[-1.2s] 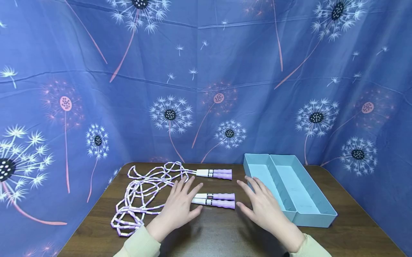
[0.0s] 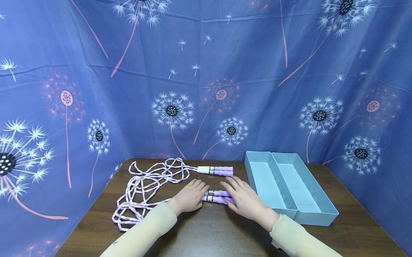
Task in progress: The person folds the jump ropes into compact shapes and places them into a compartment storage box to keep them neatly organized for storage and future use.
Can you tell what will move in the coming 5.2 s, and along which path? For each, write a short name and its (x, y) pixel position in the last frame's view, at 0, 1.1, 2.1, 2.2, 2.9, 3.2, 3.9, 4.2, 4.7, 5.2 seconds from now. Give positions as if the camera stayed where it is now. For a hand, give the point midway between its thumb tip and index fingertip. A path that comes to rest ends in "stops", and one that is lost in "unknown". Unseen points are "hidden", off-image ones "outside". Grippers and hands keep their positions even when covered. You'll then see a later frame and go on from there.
purple and white beaded jump rope: (210, 196) (214, 196) (219, 192) (219, 192) (220, 192) (220, 191) (221, 191) (221, 190) (225, 180) (230, 169)
left hand: (209, 195) (210, 195) (215, 190) (215, 192) (214, 191) (214, 190) (217, 189) (217, 190) (205, 192) (203, 206)
right hand: (227, 193) (227, 197) (231, 190) (232, 189) (230, 192) (231, 188) (233, 190) (232, 185) (243, 175) (248, 170)

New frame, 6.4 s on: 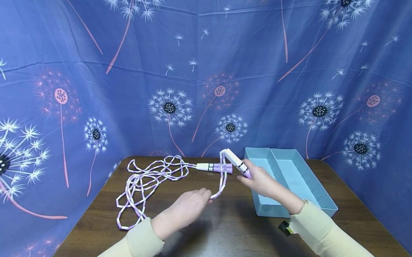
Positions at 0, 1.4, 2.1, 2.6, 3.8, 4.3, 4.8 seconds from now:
purple and white beaded jump rope: (234, 161) (225, 176) (227, 178) (231, 182) (227, 197) stops
left hand: (213, 203) (231, 193) (230, 200) (222, 208) (220, 188) (220, 183) (222, 180)
right hand: (243, 173) (234, 189) (239, 187) (247, 184) (243, 188) (243, 187) (239, 189)

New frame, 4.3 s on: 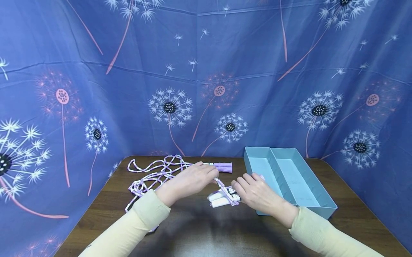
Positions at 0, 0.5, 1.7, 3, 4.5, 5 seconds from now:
purple and white beaded jump rope: (226, 197) (224, 199) (229, 187) (233, 165) (234, 189) (228, 204)
left hand: (219, 182) (222, 179) (212, 176) (225, 199) (226, 190) (225, 188)
right hand: (242, 186) (238, 187) (244, 174) (250, 162) (248, 181) (241, 193)

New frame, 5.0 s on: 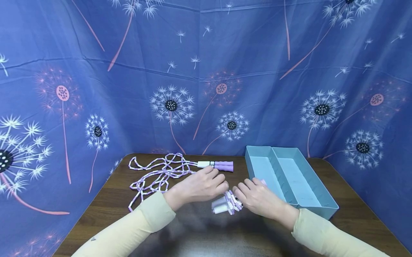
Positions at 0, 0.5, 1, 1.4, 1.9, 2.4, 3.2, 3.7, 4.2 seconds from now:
purple and white beaded jump rope: (230, 203) (229, 206) (232, 209) (235, 213) (235, 201) (237, 181) (235, 155) stops
left hand: (227, 187) (224, 182) (214, 173) (211, 169) (211, 173) (215, 178) (222, 183) (224, 187) (226, 187)
right hand: (243, 192) (242, 193) (244, 194) (244, 196) (247, 186) (249, 170) (249, 156) (253, 156) (258, 156)

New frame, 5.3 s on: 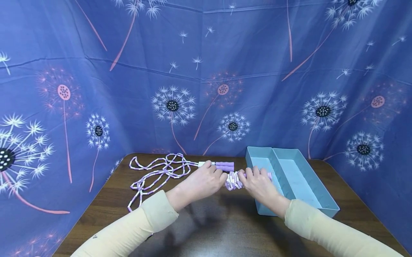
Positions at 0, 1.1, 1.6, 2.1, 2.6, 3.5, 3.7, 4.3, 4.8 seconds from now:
purple and white beaded jump rope: (234, 181) (225, 199) (226, 208) (231, 208) (238, 202) (247, 194) (246, 189) (242, 164) (239, 154)
left hand: (224, 178) (222, 171) (222, 166) (222, 166) (224, 168) (220, 176) (219, 179) (223, 184) (226, 190)
right hand: (250, 175) (238, 187) (236, 196) (240, 193) (247, 186) (258, 179) (258, 175) (253, 161) (251, 157)

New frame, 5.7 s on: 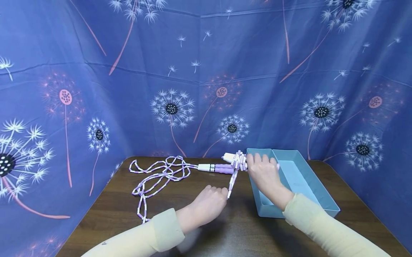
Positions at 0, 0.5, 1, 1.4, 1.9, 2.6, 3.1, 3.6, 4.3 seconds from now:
purple and white beaded jump rope: (238, 161) (237, 169) (235, 175) (234, 179) (232, 188) (229, 199) (232, 199) (236, 200) (239, 201)
left hand: (228, 199) (227, 195) (227, 187) (226, 181) (226, 176) (222, 171) (222, 169) (218, 165) (215, 162)
right hand: (259, 162) (258, 168) (256, 173) (252, 174) (251, 182) (243, 190) (245, 187) (248, 185) (248, 186)

